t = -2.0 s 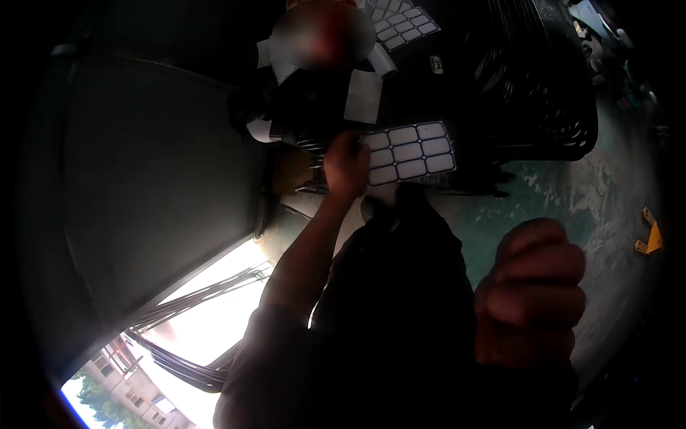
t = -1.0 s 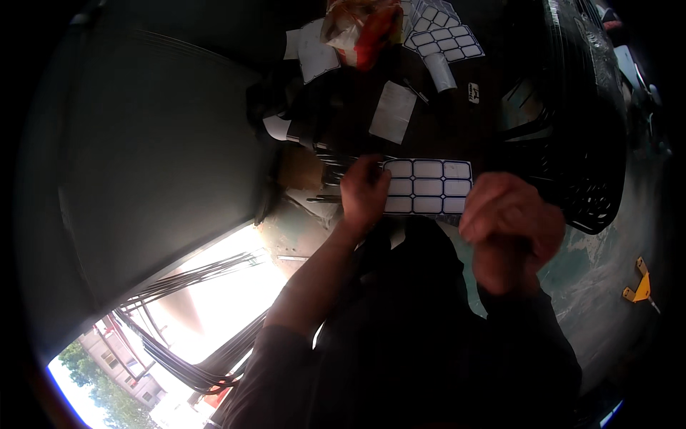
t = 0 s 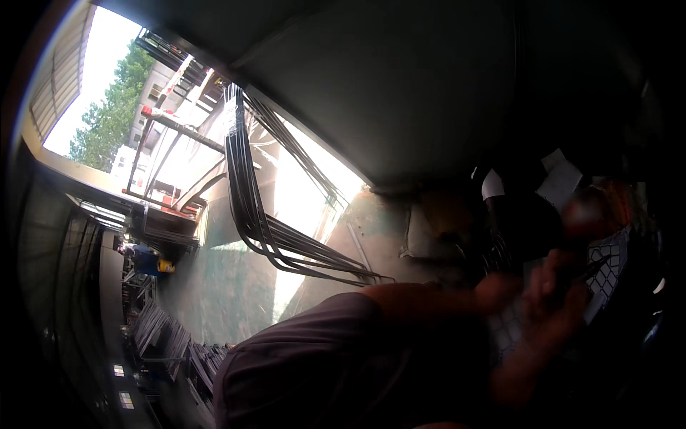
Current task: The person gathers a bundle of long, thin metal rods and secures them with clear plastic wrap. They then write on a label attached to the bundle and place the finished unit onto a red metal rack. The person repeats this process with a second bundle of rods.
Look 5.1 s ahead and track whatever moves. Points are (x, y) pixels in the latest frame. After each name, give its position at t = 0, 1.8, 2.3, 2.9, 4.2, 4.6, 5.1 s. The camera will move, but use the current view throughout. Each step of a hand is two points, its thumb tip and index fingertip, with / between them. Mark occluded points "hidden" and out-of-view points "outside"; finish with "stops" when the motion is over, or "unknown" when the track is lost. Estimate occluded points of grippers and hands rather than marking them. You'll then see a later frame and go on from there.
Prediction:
blue-bordered label sheet: (514, 322) (510, 328) (508, 336) stops
black marker pen: (585, 276) (514, 350) (515, 335) stops
left hand: (511, 295)/(516, 290) (480, 305)/(498, 305) (479, 312)/(497, 312) (481, 309)/(498, 309) stops
right hand: (570, 280)/(554, 277) (517, 334)/(529, 329) (512, 317)/(517, 317) stops

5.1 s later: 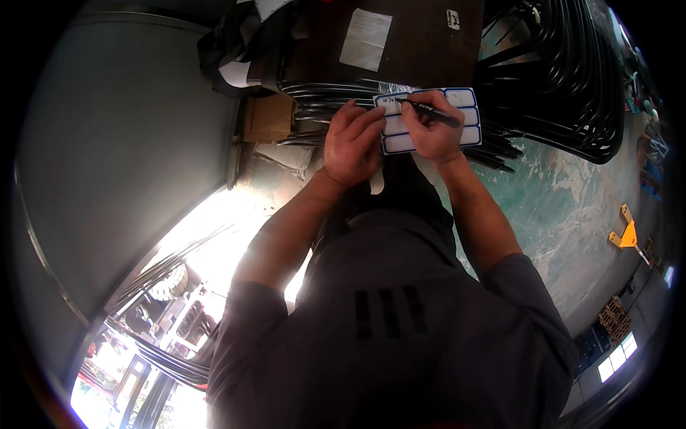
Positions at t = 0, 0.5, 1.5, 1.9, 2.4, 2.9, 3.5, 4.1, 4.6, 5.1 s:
black marker pen: (431, 112) (436, 112) (437, 113) (442, 113) (434, 121) (432, 121) (430, 122) (434, 122) (436, 120) (458, 108)
right hand: (404, 106)/(410, 103) (410, 104)/(416, 104) (412, 103)/(420, 105) (413, 104)/(421, 105) (406, 117)/(412, 114) (405, 117)/(411, 113) (404, 117)/(409, 114) (408, 115)/(414, 113) (410, 113)/(417, 112) (428, 100)/(432, 101)

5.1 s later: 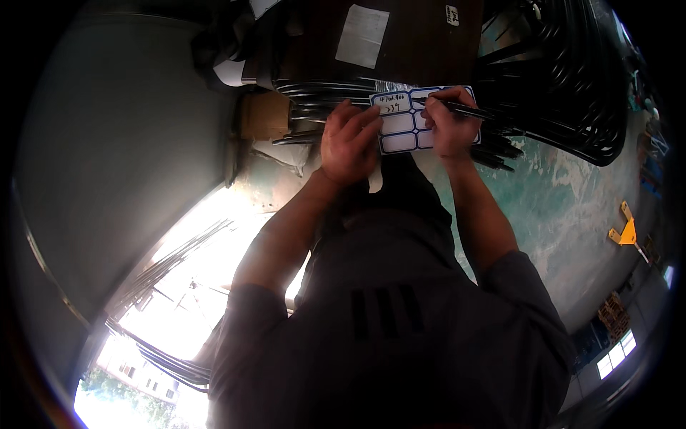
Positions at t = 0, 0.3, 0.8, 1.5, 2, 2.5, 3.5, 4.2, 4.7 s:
blue-bordered label sheet: (423, 120) (423, 122) (407, 60) (369, 32) (380, 19) (380, 53) (417, 279) (399, 279) (370, 251)
black marker pen: (456, 106) (447, 91) (447, 45) outside hidden hidden hidden hidden hidden
handwritten label sticker: (391, 103) (390, 105) (373, 35) (350, 18) outside (360, 10) (402, 261) (390, 268) (441, 104)
left hand: (369, 137)/(381, 122) (367, 140)/(380, 124) (344, 123)/(340, 102) (318, 125)/(305, 106) (310, 120)/(287, 107) (307, 163)/(290, 146) (397, 268)/(388, 251) (377, 269)/(368, 252) (332, 263)/(332, 256)
right hand: (424, 98)/(428, 99) (432, 80)/(433, 61) (423, 40)/(427, 24) (379, 32)/(384, 1) (392, 9)/(392, 3) (406, 25)/(399, 13) (414, 286)/(418, 268) (403, 269)/(403, 261) (433, 97)/(439, 91)

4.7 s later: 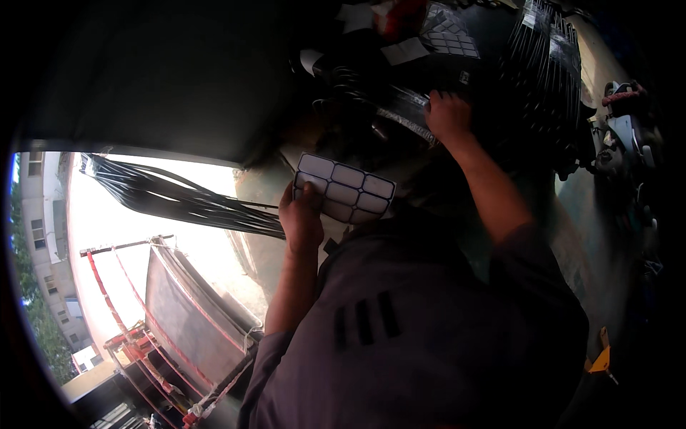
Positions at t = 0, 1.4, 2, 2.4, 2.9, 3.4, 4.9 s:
blue-bordered label sheet: (343, 190) (358, 230) (368, 247) (357, 230) (350, 218) (351, 217) (408, 34)
left hand: (308, 182)/(312, 178) (338, 225)/(340, 224) (353, 238)/(354, 237) (345, 227)/(346, 227) (333, 219)/(335, 219) (341, 215)/(341, 215) (344, 41)/(343, 41)
right hand: (427, 105)/(432, 102) (395, 196)/(397, 194) (399, 212)/(401, 210) (416, 171)/(416, 170) (428, 169)/(430, 169) (382, 180)/(382, 183) (422, 43)/(427, 40)

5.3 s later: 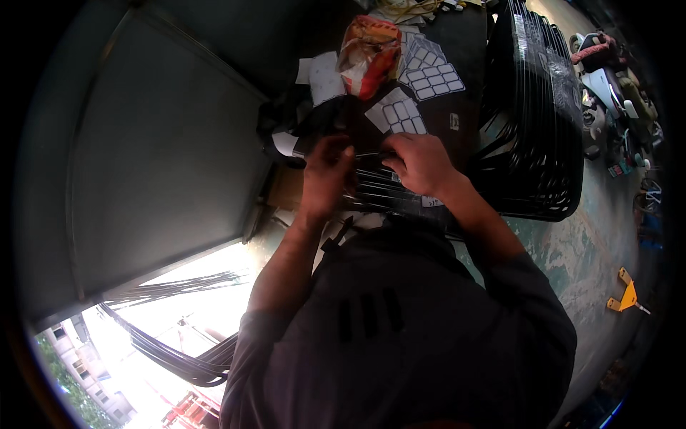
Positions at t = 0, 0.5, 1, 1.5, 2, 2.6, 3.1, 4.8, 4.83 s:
black marker pen: (377, 153) (359, 158) (366, 164) (370, 157) (403, 112) hidden hidden hidden hidden
left hand: (349, 149)/(348, 142) (306, 168)/(313, 170) (323, 172)/(327, 176) (350, 162)/(344, 155) (339, 222)/(336, 221) (357, 324)/(356, 322) (385, 372)/(386, 369) outside outside
right hand: (389, 160)/(389, 148) (390, 161)/(385, 147) (387, 171)/(384, 159) (399, 157)/(401, 149) (418, 123)/(422, 118) (381, 102)/(385, 90) (340, 297)/(333, 291) outside outside

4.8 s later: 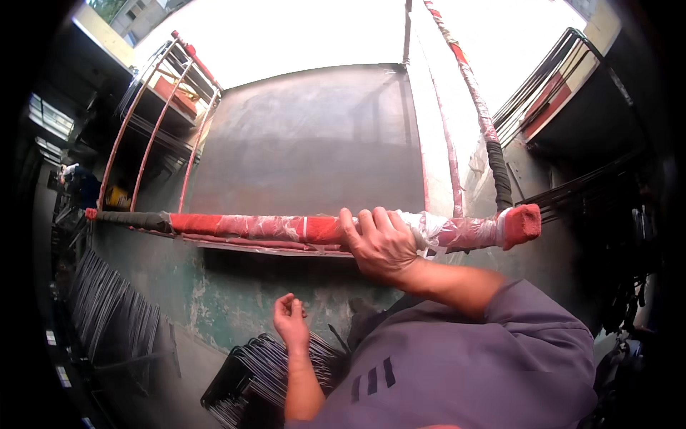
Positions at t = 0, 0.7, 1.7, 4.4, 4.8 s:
wrapped bundle of bent black rods: (622, 102) (622, 102) (604, 75) hidden hidden
left hand: (303, 301)/(300, 297) (484, 263)/(480, 259) (557, 75)/(551, 72) (527, 78)/(521, 78) (528, 77)/(523, 77)
right hand: (359, 238)/(352, 210) (540, 273)/(524, 266) (632, 116)/(630, 112) unknown

